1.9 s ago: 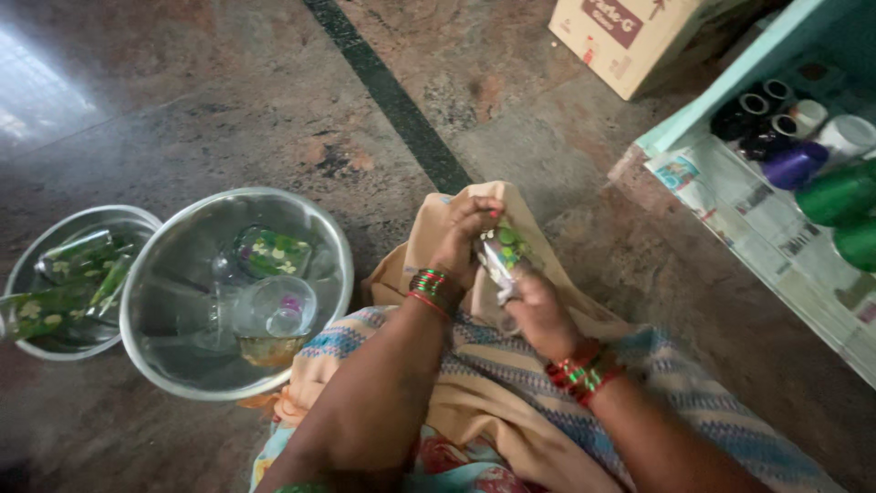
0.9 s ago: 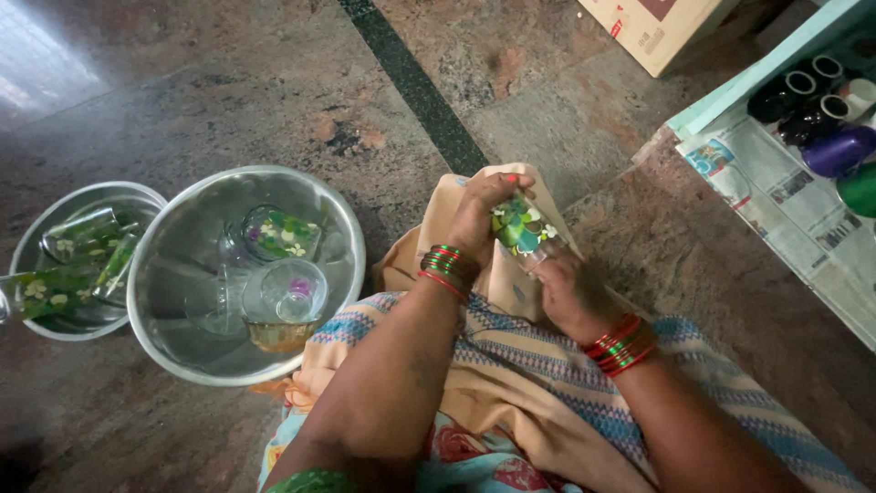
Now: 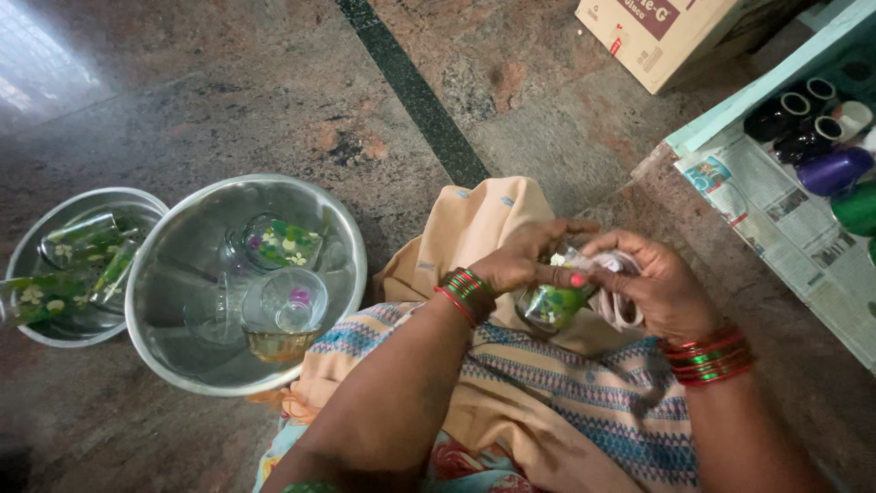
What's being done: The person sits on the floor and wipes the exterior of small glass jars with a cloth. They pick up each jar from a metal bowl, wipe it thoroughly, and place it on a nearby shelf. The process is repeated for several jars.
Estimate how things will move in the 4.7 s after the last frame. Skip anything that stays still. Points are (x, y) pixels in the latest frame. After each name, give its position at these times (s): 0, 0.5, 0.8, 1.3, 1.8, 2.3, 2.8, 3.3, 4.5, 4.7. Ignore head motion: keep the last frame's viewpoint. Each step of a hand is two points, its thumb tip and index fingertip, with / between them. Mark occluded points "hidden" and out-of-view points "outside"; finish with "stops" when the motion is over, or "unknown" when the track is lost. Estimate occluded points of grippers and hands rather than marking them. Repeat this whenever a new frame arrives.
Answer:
green floral glass jar: (557, 294) (533, 237) (566, 228) (562, 229) (570, 253) (583, 245) (586, 250) (577, 219) (588, 232) (586, 238)
pale pink wiping cloth: (612, 281) (543, 244) (579, 227) (600, 224) (600, 227) (627, 242) (621, 231) (568, 297) (666, 241) (638, 241)
left hand: (574, 275)/(588, 227) (525, 204)/(549, 205) (582, 236)/(582, 205) (531, 200)/(567, 200) (557, 218)/(579, 212) (563, 210)/(590, 214) (584, 221)/(594, 210) (603, 229)/(560, 171) (559, 198)/(571, 207) (566, 204)/(571, 212)
right hand: (596, 269)/(591, 251) (534, 282)/(541, 232) (575, 239)/(580, 197) (608, 234)/(605, 211) (598, 235)/(607, 201) (635, 225)/(635, 208) (613, 229)/(620, 206) (608, 242)/(577, 237) (699, 216)/(710, 190) (631, 233)/(642, 214)

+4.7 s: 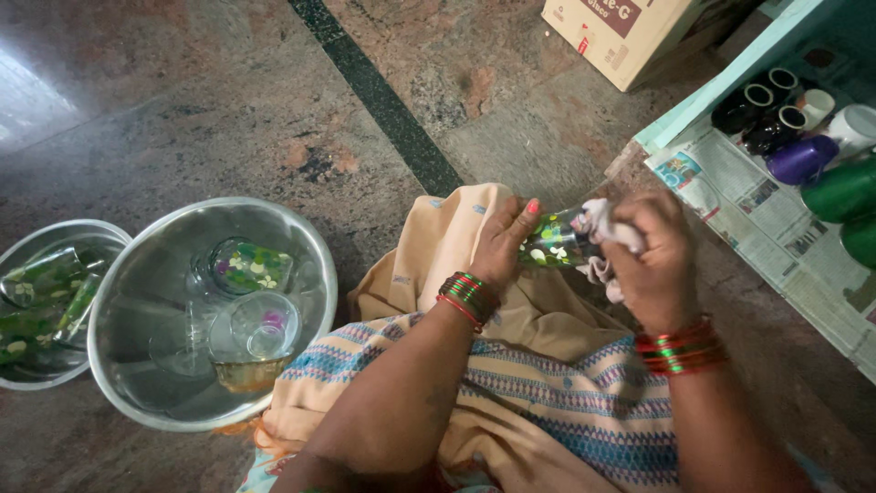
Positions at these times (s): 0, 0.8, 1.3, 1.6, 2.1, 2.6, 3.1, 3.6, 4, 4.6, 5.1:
green floral glass jar: (557, 240) (539, 235) (530, 254) (515, 247) (517, 235) (509, 241) (507, 239) (550, 261) (530, 226) (523, 207) (561, 237)
pale pink wiping cloth: (606, 240) (581, 252) (545, 297) (522, 300) (529, 277) (523, 273) (520, 288) (602, 272) (609, 225) (539, 230) (593, 215)
left hand: (534, 207)/(541, 213) (514, 208)/(519, 211) (511, 216)/(519, 200) (511, 201)/(521, 190) (492, 188)/(516, 188) (503, 191)/(512, 188) (496, 186)/(514, 185) (548, 284)/(561, 242) (529, 205)/(542, 197) (501, 196)/(529, 192) (544, 218)/(554, 211)
right hand: (600, 232)/(608, 213) (577, 251)/(575, 229) (536, 285)/(521, 260) (518, 280)/(509, 277) (524, 284)/(513, 264) (516, 285)/(499, 271) (505, 299)/(505, 283) (592, 262)/(587, 243) (631, 217)/(644, 201) (558, 259)/(540, 222) (592, 223)/(592, 194)

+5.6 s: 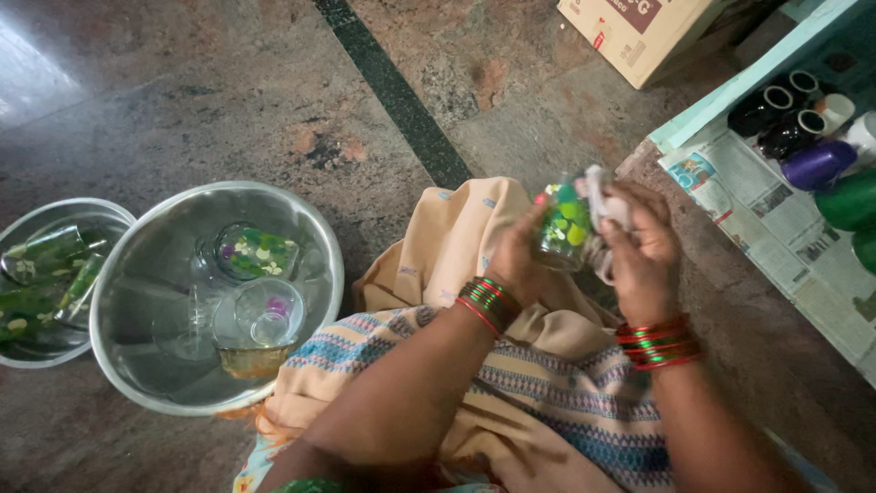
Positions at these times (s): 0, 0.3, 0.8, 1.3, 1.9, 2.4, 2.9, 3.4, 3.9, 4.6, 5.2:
green floral glass jar: (567, 223) (538, 198) (568, 220) (567, 216) (544, 211) (527, 196) (546, 210) (552, 211) (577, 225) (554, 220) (537, 228)
pale pink wiping cloth: (604, 212) (549, 232) (606, 213) (601, 213) (567, 221) (529, 233) (588, 236) (582, 279) (619, 253) (603, 230) (573, 244)
left hand: (544, 204)/(572, 203) (515, 194)/(536, 189) (543, 199)/(571, 200) (546, 204)/(568, 206) (526, 191)/(557, 193) (500, 184)/(531, 186) (525, 193)/(554, 189) (566, 230)/(534, 171) (581, 257)/(559, 182) (530, 195)/(535, 195) (519, 192)/(535, 195)
right hand: (605, 221)/(601, 193) (565, 262)/(550, 228) (602, 226)/(600, 194) (601, 229)/(599, 196) (573, 243)/(564, 210) (551, 264)/(528, 232) (583, 232)/(575, 217) (601, 228)/(571, 229) (606, 233)/(603, 214) (608, 233)/(607, 219) (587, 244)/(575, 207)

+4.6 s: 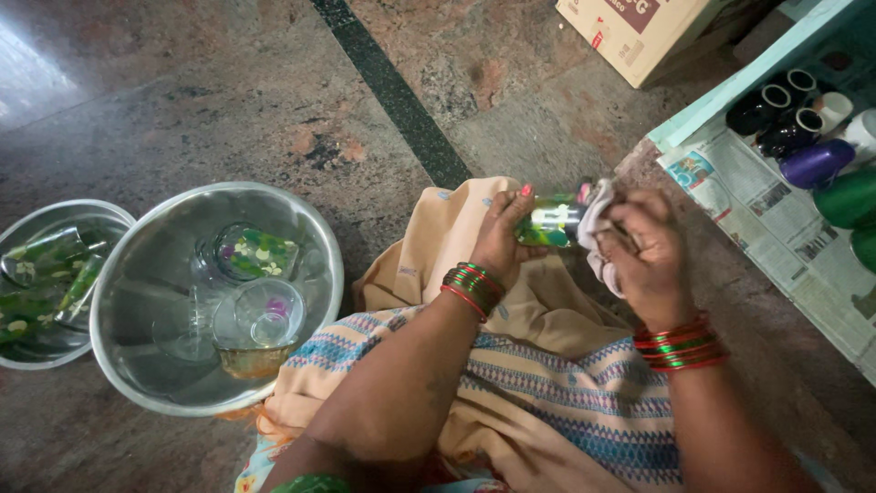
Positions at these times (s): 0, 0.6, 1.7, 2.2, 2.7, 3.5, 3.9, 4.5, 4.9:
green floral glass jar: (552, 220) (534, 228) (543, 247) (535, 228) (531, 232) (549, 212) (526, 227) (555, 234) (528, 234)
pale pink wiping cloth: (600, 230) (570, 244) (554, 281) (549, 261) (542, 275) (635, 207) (549, 211) (578, 202) (545, 206)
left hand: (527, 195)/(532, 195) (516, 192)/(533, 195) (520, 200)/(532, 200) (515, 180)/(533, 176) (513, 179)/(534, 178) (563, 233)/(551, 172) (536, 207)/(546, 182) (544, 210)/(566, 203) (521, 193)/(548, 185)
right hand: (605, 233)/(604, 218) (584, 243)/(572, 206) (558, 280)/(543, 276) (546, 280)/(529, 258) (544, 277)/(525, 261) (681, 206)/(679, 190) (558, 242)/(561, 194) (585, 233)/(587, 190) (558, 248)/(550, 207)

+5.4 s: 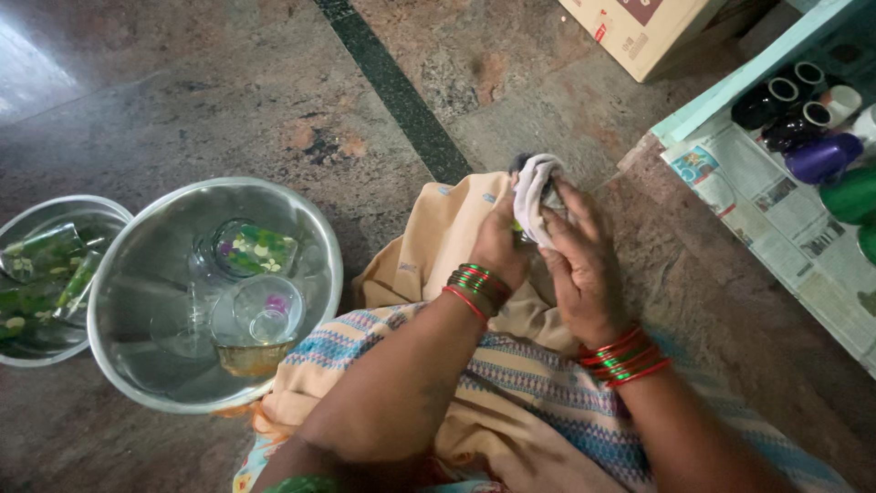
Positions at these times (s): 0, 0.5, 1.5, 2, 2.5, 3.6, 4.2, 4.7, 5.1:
green floral glass jar: (521, 226) hidden hidden (510, 198) (533, 197) (740, 284) (861, 165) (784, 113) (784, 102)
pale pink wiping cloth: (537, 196) (538, 197) (525, 197) (535, 187) (554, 196) (640, 219) (817, 140) (764, 86) (781, 76)
left hand: (534, 198)/(543, 177) (529, 193)/(540, 174) (505, 181)/(527, 168) (486, 187)/(524, 175) (507, 190)/(546, 182) (619, 246)/(565, 194) (720, 205)/(693, 162) (711, 177)/(705, 129) (705, 184)/(699, 140)
right hand: (549, 243)/(541, 208) (539, 248)/(537, 213) (522, 249)/(508, 220) (538, 246)/(526, 204) (547, 246)/(556, 204) (652, 218)/(649, 187) (769, 162)/(819, 131) (718, 119)/(755, 84) (743, 111)/(768, 79)

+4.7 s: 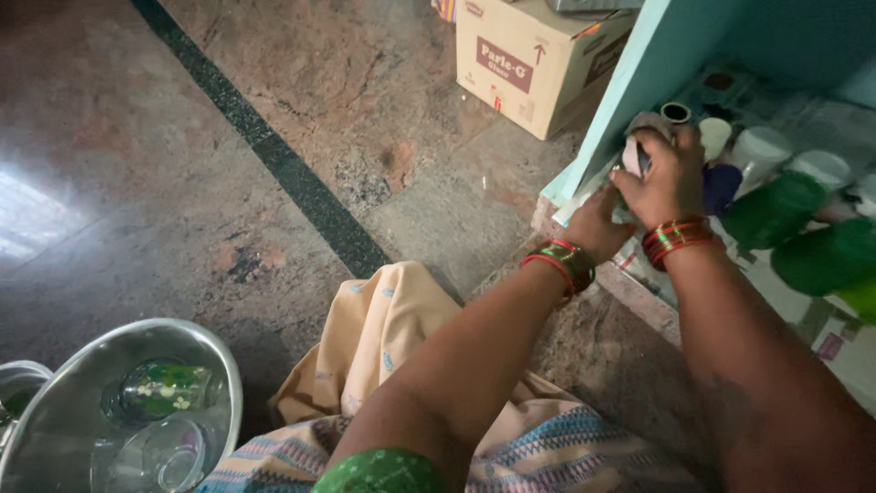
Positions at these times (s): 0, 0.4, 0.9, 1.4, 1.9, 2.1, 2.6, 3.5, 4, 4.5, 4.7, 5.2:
pale pink wiping cloth: (643, 141) (653, 132) (561, 188) (255, 280) (129, 392) (128, 396) (182, 381) (183, 383) (197, 374) (347, 349) (356, 369) (338, 386)
green floral glass jar: (167, 388) (167, 388) (167, 388) (167, 388) (167, 388) (167, 388) (167, 388) (175, 382) (111, 374) (323, 326) (377, 330) (365, 335)
left hand: (634, 228)/(616, 182) (628, 237)/(614, 193) (550, 247)/(528, 189) (338, 333)/(303, 286) (160, 388)/(142, 364) (158, 385)/(137, 362) (222, 378)/(237, 346) (175, 376)/(178, 351) (149, 370)/(95, 329) (287, 299)/(309, 296) (346, 304)/(364, 294) (346, 305)/(373, 298)
right hand: (613, 177)/(635, 141) (632, 167)/(641, 137) (558, 223)/(558, 187) (280, 313)/(252, 284) (165, 417)/(122, 398) (164, 421)/(122, 403) (209, 406)/(174, 384) (208, 407)/(176, 385) (223, 394)/(193, 374) (353, 352)/(350, 331) (381, 410)/(357, 383) (387, 415)/(339, 370)

